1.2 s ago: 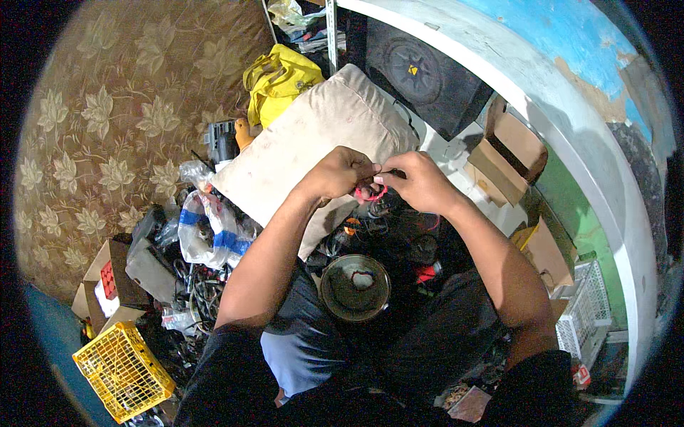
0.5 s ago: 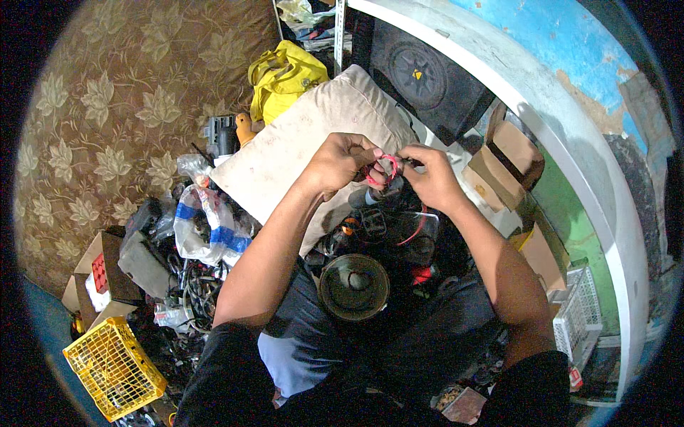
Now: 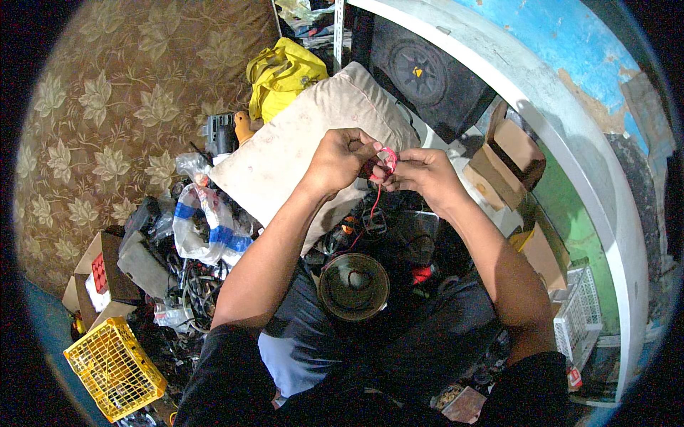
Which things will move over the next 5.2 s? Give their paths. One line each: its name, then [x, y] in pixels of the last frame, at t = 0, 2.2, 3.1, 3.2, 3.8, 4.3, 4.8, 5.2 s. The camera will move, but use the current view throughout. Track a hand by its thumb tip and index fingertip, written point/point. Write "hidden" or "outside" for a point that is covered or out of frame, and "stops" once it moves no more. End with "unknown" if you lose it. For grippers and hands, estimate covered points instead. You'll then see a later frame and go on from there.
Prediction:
coiled red wire with dark cylindrical component: [384, 164] [343, 151] [358, 143] [363, 148] [375, 151] [378, 154] [385, 154] [387, 153]
left hand: [376, 148]/[379, 150] [342, 142]/[342, 144] [355, 126]/[355, 132] [360, 129]/[359, 136] [373, 133]/[371, 139] [377, 136]/[376, 143] [381, 140]/[379, 146] [382, 139]/[378, 145]
right hand: [393, 166]/[388, 166] [458, 184]/[456, 179] [398, 160]/[397, 159] [391, 164]/[389, 161] [398, 150]/[393, 146] [392, 153]/[389, 147] [402, 150]/[395, 153] [389, 152]/[389, 146]

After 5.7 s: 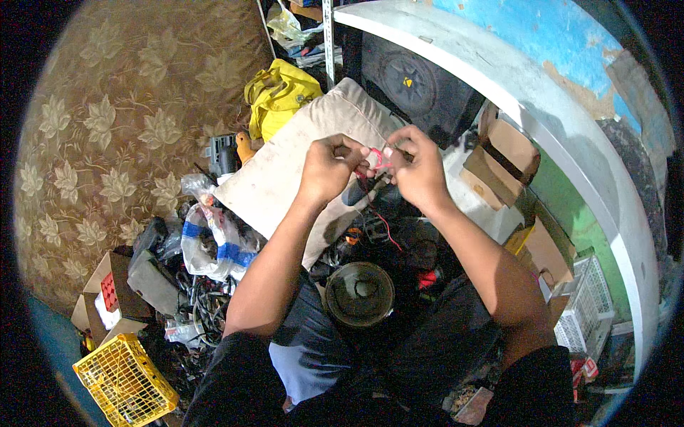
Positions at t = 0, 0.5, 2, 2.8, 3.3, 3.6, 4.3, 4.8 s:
coiled red wire with dark cylindrical component: [374, 163] [390, 164] [310, 135] [374, 166] [381, 169] [376, 166] [382, 167] [384, 164]
left hand: [366, 149]/[365, 154] [383, 161]/[383, 166] [304, 120]/[307, 127] [373, 152]/[377, 147] [374, 155]/[378, 157] [371, 151]/[373, 155] [373, 157]/[373, 151] [375, 155]/[376, 149]
right hand: [389, 149]/[391, 144] [403, 145]/[400, 137] [446, 181]/[444, 180] [398, 159]/[397, 157] [404, 152]/[402, 146] [392, 157]/[390, 150] [396, 157]/[387, 159] [387, 162]/[389, 153]

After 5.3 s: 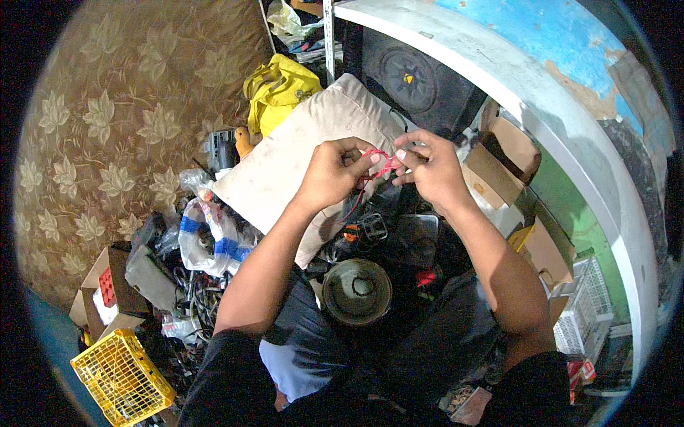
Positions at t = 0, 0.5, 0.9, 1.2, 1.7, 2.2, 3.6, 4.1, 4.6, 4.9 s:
coiled red wire with dark cylindrical component: [378, 164] [352, 148] [334, 142] [333, 142] [342, 154] [354, 165] [373, 170] [374, 174] [377, 168] [381, 171]
left hand: [373, 157]/[372, 159] [347, 133]/[346, 140] [331, 128]/[330, 131] [330, 130]/[329, 133] [344, 141]/[344, 148] [351, 149]/[354, 155] [366, 148]/[373, 155] [373, 151]/[376, 161] [373, 148]/[376, 162] [381, 155]/[380, 165]
right hand: [400, 151]/[395, 145] [428, 131]/[418, 129] [429, 133]/[420, 135] [436, 134]/[435, 136] [457, 127]/[457, 124] [436, 170]/[440, 167] [385, 166]/[383, 161] [387, 159]/[375, 166] [377, 167]/[371, 168] [386, 172]/[386, 170]

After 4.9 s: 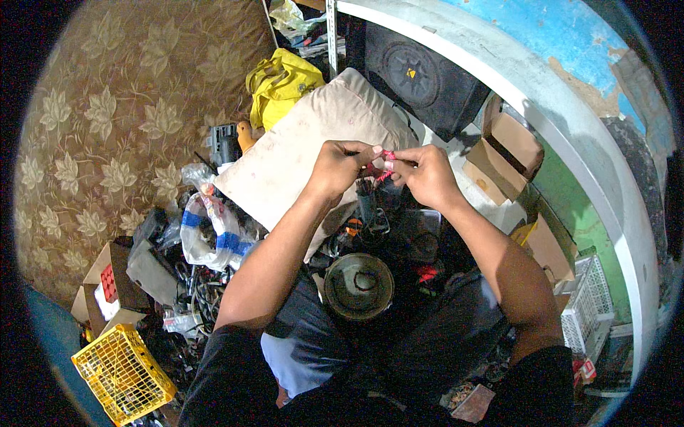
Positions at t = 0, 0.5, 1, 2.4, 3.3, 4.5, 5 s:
coiled red wire with dark cylindrical component: [383, 165] [379, 181] [347, 164] [316, 147] [369, 166] [374, 171] [376, 174]
left hand: [382, 149]/[382, 159] [385, 166]/[382, 170] [354, 153]/[348, 162] [323, 131]/[320, 138] [371, 148]/[366, 156] [375, 151]/[371, 159] [380, 156]/[376, 162]
right hand: [388, 166]/[387, 164] [407, 147]/[402, 142] [418, 152]/[423, 150] [453, 130]/[447, 127] [393, 150]/[384, 158] [383, 170]/[376, 172] [388, 159]/[375, 168]

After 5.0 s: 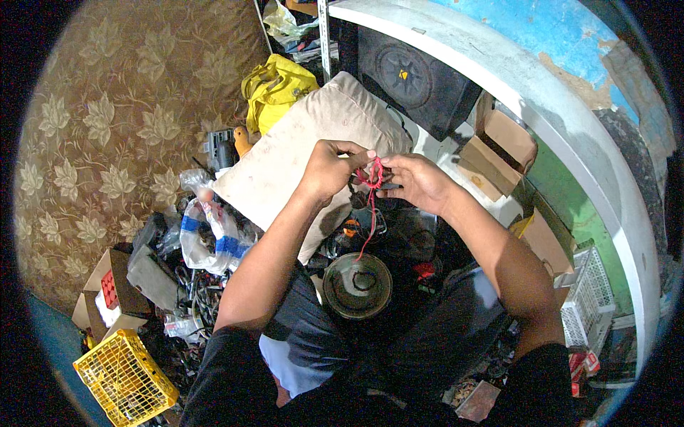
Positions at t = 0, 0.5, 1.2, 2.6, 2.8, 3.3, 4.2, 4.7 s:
coiled red wire with dark cylindrical component: [371, 173] [372, 171] [349, 168] [340, 168] [359, 174] [365, 165] [365, 169] [369, 168]
left hand: [375, 155]/[371, 161] [372, 152]/[370, 160] [352, 154]/[353, 157] [347, 152]/[342, 161] [363, 155]/[358, 166] [363, 145]/[366, 155] [366, 147]/[368, 160] [373, 153]/[369, 161]
right hand: [383, 157]/[370, 167] [382, 167]/[382, 168] [418, 134]/[410, 144] [397, 179]/[391, 159] [373, 175]/[372, 172] [394, 155]/[393, 151] [377, 162]/[369, 169] [378, 170]/[382, 165]

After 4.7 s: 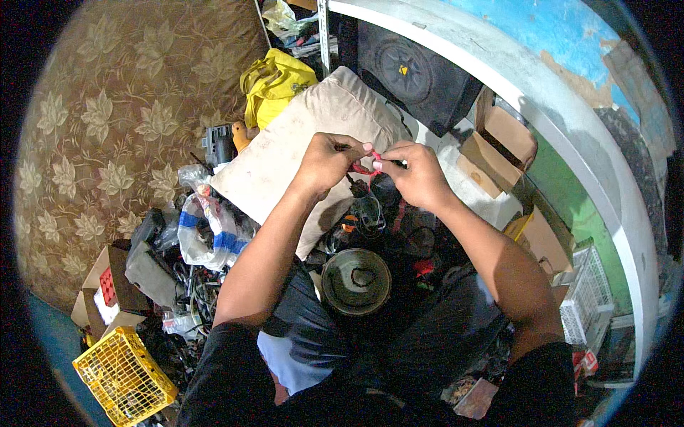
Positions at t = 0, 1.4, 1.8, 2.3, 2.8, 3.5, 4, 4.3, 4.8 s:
coiled red wire with dark cylindrical component: [368, 163] [364, 163] [368, 160] [346, 157] [360, 157] [364, 160] [361, 164] [364, 161] [355, 154]
left hand: [371, 148]/[368, 156] [369, 142]/[365, 155] [371, 143]/[368, 152] [348, 138]/[347, 148] [360, 137]/[360, 146] [364, 141]/[363, 153] [363, 148]/[360, 152] [366, 151]/[367, 157] [356, 144]/[360, 149]
right hand: [377, 165]/[380, 160] [379, 155]/[373, 153] [372, 164]/[376, 150] [408, 138]/[403, 138] [365, 163]/[363, 162] [377, 160]/[377, 158] [385, 162]/[378, 143] [385, 154]/[380, 140] [418, 127]/[418, 125]

